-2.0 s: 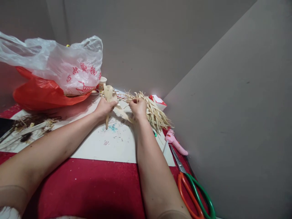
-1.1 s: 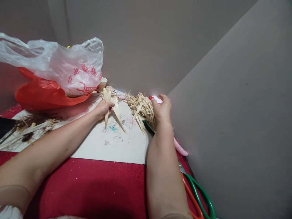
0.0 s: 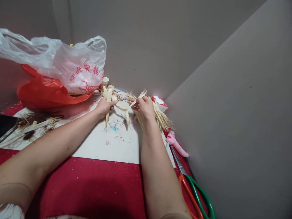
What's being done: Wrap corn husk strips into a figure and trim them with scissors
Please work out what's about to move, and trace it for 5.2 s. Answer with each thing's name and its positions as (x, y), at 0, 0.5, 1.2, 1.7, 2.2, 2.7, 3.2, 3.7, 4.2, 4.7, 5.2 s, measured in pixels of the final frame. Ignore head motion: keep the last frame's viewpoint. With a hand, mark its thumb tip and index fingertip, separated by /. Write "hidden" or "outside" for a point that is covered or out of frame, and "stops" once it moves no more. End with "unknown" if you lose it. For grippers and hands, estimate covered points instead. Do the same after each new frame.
split corn husk piece: (122, 111) (115, 112) (118, 115) (119, 114) (114, 105) (120, 111) (123, 114) (125, 113) (116, 108) (119, 111) hidden
thin corn husk strip: (139, 98) (186, 84) hidden hidden hidden hidden hidden hidden hidden hidden hidden
thin corn husk strip: hidden hidden hidden hidden (186, 91) (163, 100) hidden hidden hidden hidden hidden
left hand: (118, 102)/(114, 103) (117, 101)/(114, 102) (121, 105)/(118, 105) (121, 107)/(119, 107) (116, 101)/(113, 100) (119, 104)/(117, 102) (122, 107)/(120, 105) (123, 107)/(120, 106) (117, 103)/(114, 102) (121, 104)/(117, 103) (122, 105)/(120, 104)
right hand: (136, 100)/(137, 101) (181, 93)/(180, 94) (120, 106)/(123, 108) (122, 107)/(123, 110) (189, 91)/(189, 94) (172, 96)/(171, 96) (121, 106)/(122, 109) (126, 106)/(127, 109) (223, 94)/(213, 92) (122, 105)/(123, 102) unknown

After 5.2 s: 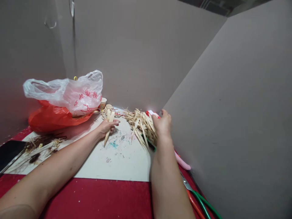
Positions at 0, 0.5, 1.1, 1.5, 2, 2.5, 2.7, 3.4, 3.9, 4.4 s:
wide pale corn husk: (109, 127) (114, 126) (115, 127) (115, 126) (115, 126) (114, 128) (113, 133) (115, 133) (117, 135) (115, 144)
narrow corn husk piece: hidden (113, 115) (112, 115) (110, 114) (111, 114) (110, 114) (111, 115) (111, 115) (112, 117) (119, 126)

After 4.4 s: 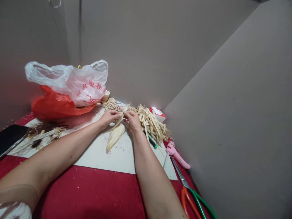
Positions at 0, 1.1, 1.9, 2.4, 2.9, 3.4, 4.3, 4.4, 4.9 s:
wide pale corn husk: (115, 136) (115, 136) (115, 136) (115, 136) (115, 136) (115, 136) (115, 136) (115, 136) (114, 120)
narrow corn husk piece: (120, 119) (119, 120) (118, 121) (118, 120) (110, 107) (120, 115) hidden hidden hidden
left hand: (123, 116)/(120, 116) (121, 116)/(119, 116) (121, 117)/(118, 116) (122, 116)/(119, 115) (114, 110)/(110, 108) (121, 112)/(119, 112) (120, 123)/(119, 124) (122, 124)/(119, 124) (121, 113)/(120, 115)
right hand: (124, 111)/(125, 114) (120, 115)/(122, 116) (121, 114)/(122, 116) (120, 113)/(123, 116) (143, 109)/(145, 111) (121, 111)/(124, 113) (152, 108)/(150, 107) (151, 106)/(150, 106) (127, 115)/(128, 118)

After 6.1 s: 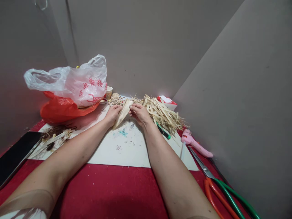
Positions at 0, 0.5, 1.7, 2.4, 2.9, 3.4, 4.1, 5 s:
wide pale corn husk: (123, 114) (122, 118) (119, 122) (119, 119) (121, 117) (115, 110) (122, 115) (126, 113)
left hand: (126, 106)/(122, 109) (126, 107)/(124, 108) (125, 113)/(126, 112) (124, 108)/(123, 108) (126, 109)/(125, 109) (117, 105)/(116, 104) (126, 109)/(124, 108) (128, 110)/(125, 111)
right hand: (128, 107)/(130, 107) (127, 110)/(128, 110) (125, 111)/(127, 112) (127, 107)/(129, 110) (122, 111)/(125, 113) (149, 86)/(151, 91) (128, 106)/(129, 108) (131, 111)/(132, 113)

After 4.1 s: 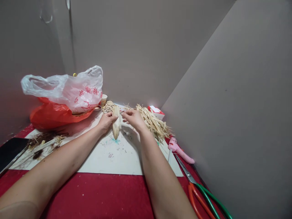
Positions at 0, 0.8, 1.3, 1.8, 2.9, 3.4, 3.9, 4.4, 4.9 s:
thin corn husk strip: hidden hidden hidden hidden hidden (155, 99) (149, 114) hidden hidden
left hand: (120, 117)/(118, 116) (122, 118)/(119, 118) (117, 115)/(115, 114) (120, 118)/(117, 116) (122, 119)/(119, 119) (116, 116)/(112, 115) (120, 117)/(117, 117) (122, 120)/(120, 120) (123, 122)/(119, 121)
right hand: (121, 114)/(122, 117) (125, 119)/(126, 121) (159, 98)/(161, 101) unknown

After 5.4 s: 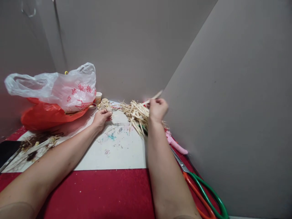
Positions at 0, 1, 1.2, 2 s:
wide pale corn husk: (109, 111) (115, 114) (115, 115) (108, 114)
left hand: (114, 113)/(109, 115) (117, 118)/(114, 119) (117, 118)/(114, 119) (112, 112)/(108, 114)
right hand: (149, 99)/(146, 100) (116, 115)/(117, 116) (117, 116)/(118, 117) unknown

